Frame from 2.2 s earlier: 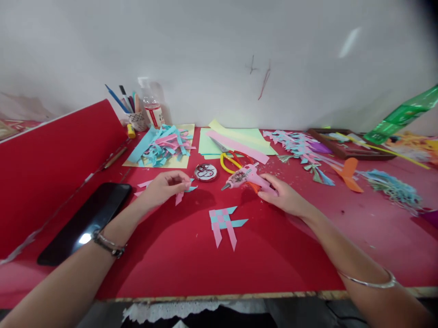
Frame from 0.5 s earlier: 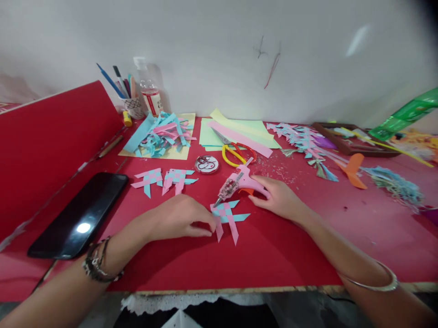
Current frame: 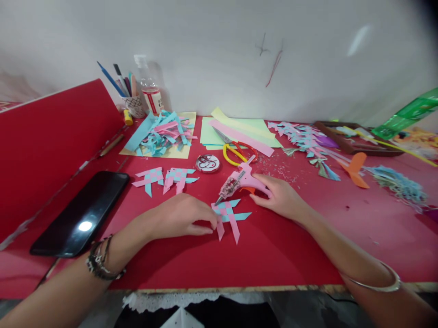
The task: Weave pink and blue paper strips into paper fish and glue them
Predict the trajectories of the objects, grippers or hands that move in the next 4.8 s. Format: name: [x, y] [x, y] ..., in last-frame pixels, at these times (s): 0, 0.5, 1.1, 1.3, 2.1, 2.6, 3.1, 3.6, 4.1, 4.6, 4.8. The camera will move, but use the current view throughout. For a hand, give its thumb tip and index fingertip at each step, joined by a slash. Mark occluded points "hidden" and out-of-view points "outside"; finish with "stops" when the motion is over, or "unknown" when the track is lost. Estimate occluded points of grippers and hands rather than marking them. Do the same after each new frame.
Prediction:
pink hot glue gun: [242, 179] [243, 177] [256, 165] [258, 163] [258, 169] stops
left hand: [211, 231]/[215, 236] [211, 230]/[216, 236] [211, 231]/[216, 237] [210, 218]/[212, 219] [214, 208]/[213, 208] [211, 208]/[211, 207] [211, 208]/[212, 210] [210, 208]/[210, 210] [211, 208]/[211, 211] [209, 207]/[208, 209] [210, 206]/[208, 208]
right hand: [253, 194]/[249, 176] [256, 191]/[251, 175] [263, 181]/[266, 163] [264, 180]/[269, 163] [261, 184]/[259, 178] [248, 200]/[242, 196] [248, 199]/[243, 197] [248, 200]/[242, 199] stops

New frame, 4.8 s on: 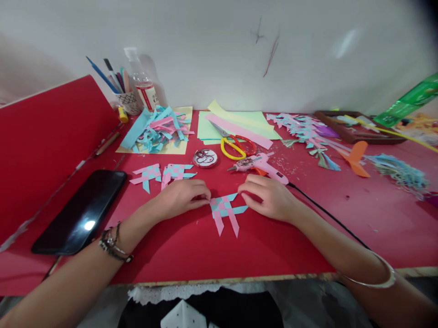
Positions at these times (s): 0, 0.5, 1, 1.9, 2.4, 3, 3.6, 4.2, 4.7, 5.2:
left hand: [208, 200]/[207, 203] [219, 187]/[217, 192] [218, 188]/[218, 194] [198, 171]/[200, 175] [200, 174]/[201, 177] [200, 174]/[202, 178] [208, 219]/[215, 216] stops
right hand: [245, 195]/[240, 195] [225, 194]/[221, 189] [222, 190]/[219, 190] [216, 201]/[214, 204] [217, 200]/[214, 206] [218, 199]/[217, 206] [217, 199]/[216, 202] [220, 199]/[215, 203] stops

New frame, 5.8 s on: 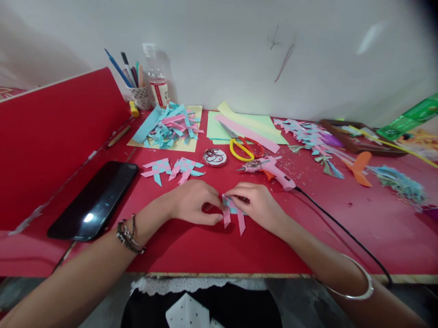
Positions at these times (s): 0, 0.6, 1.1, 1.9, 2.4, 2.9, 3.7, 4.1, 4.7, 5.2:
pink and blue woven paper fish: [231, 207] [233, 205] [231, 212] [227, 182] [181, 160] stops
pink and blue woven paper fish: [159, 168] [159, 168] [159, 168] [159, 168] hidden hidden [230, 201] [227, 204] stops
left hand: [218, 216]/[226, 214] [219, 215]/[224, 214] [222, 200]/[219, 196] [215, 174]/[210, 183] [183, 153]/[180, 156] unknown
right hand: [232, 197]/[224, 198] [232, 201]/[228, 187] [231, 206]/[222, 190] [245, 181]/[235, 180] [239, 192]/[227, 195] [243, 190]/[239, 194] [285, 162]/[279, 156] [294, 163]/[289, 154] [295, 167]/[286, 154] [273, 171]/[275, 169]

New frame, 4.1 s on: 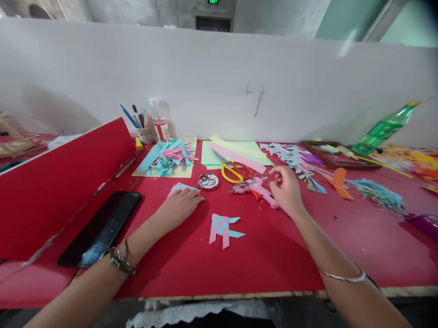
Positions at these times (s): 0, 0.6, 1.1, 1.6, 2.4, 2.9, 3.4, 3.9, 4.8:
pink hot glue gun: [254, 186] [254, 186] [255, 185] [254, 174] [240, 187] [239, 187] [239, 187] [252, 177] [258, 181]
pink and blue woven paper fish: [221, 225] [221, 225] [222, 225] [220, 215] stops
left hand: [195, 203]/[204, 199] [201, 212]/[212, 208] [205, 235]/[218, 229] [203, 226]/[212, 220] [202, 225]/[211, 221] [202, 225]/[211, 220] [202, 224]/[212, 220] [202, 221]/[212, 219] [208, 181]/[208, 182]
right hand: [276, 183]/[271, 176] [280, 187]/[270, 175] [261, 191]/[264, 189] [259, 186]/[261, 180] [245, 202]/[246, 194] [246, 201]/[247, 195] [244, 201]/[246, 188] [253, 191]/[261, 177] [258, 193]/[264, 180]

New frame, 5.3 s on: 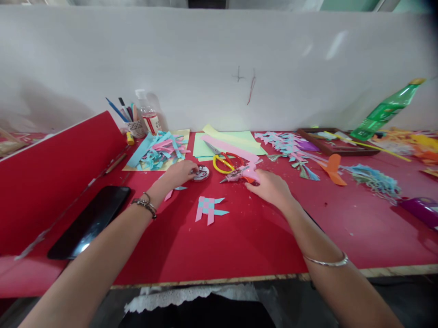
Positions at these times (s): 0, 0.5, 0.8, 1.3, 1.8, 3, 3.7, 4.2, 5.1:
left hand: [195, 175]/[197, 173] [196, 173]/[196, 175] [196, 173]/[197, 174] [195, 171]/[196, 171] [201, 185]/[198, 179] [206, 201]/[207, 194] [188, 216]/[205, 212] stops
right hand: [247, 183]/[254, 176] [247, 183]/[253, 176] [247, 183]/[253, 177] [247, 184]/[254, 180] [238, 177]/[239, 175] [215, 203]/[213, 204] [210, 201]/[209, 204] [204, 200]/[203, 202] [205, 198]/[203, 199]

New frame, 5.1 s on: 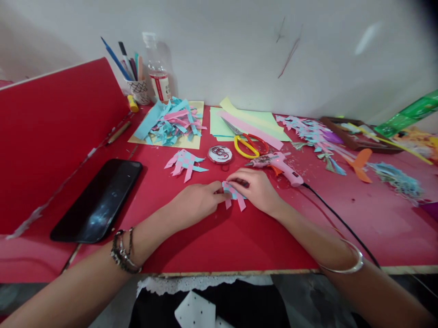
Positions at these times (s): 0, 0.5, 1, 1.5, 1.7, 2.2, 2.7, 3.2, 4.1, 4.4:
left hand: [214, 201]/[229, 199] [212, 201]/[227, 198] [212, 200]/[229, 197] [213, 201]/[230, 196] [214, 200]/[229, 197] [212, 201]/[230, 197] [213, 194]/[226, 189] [194, 170]/[194, 172] [196, 162]/[192, 148] [229, 195]/[218, 201]
right hand: [230, 183]/[226, 183] [229, 184]/[226, 185] [229, 184]/[227, 185] [229, 186]/[225, 187] [230, 186]/[224, 188] [230, 186]/[224, 190] [246, 178]/[234, 178] [239, 188]/[235, 181] [237, 198]/[229, 173] [234, 196]/[230, 175]

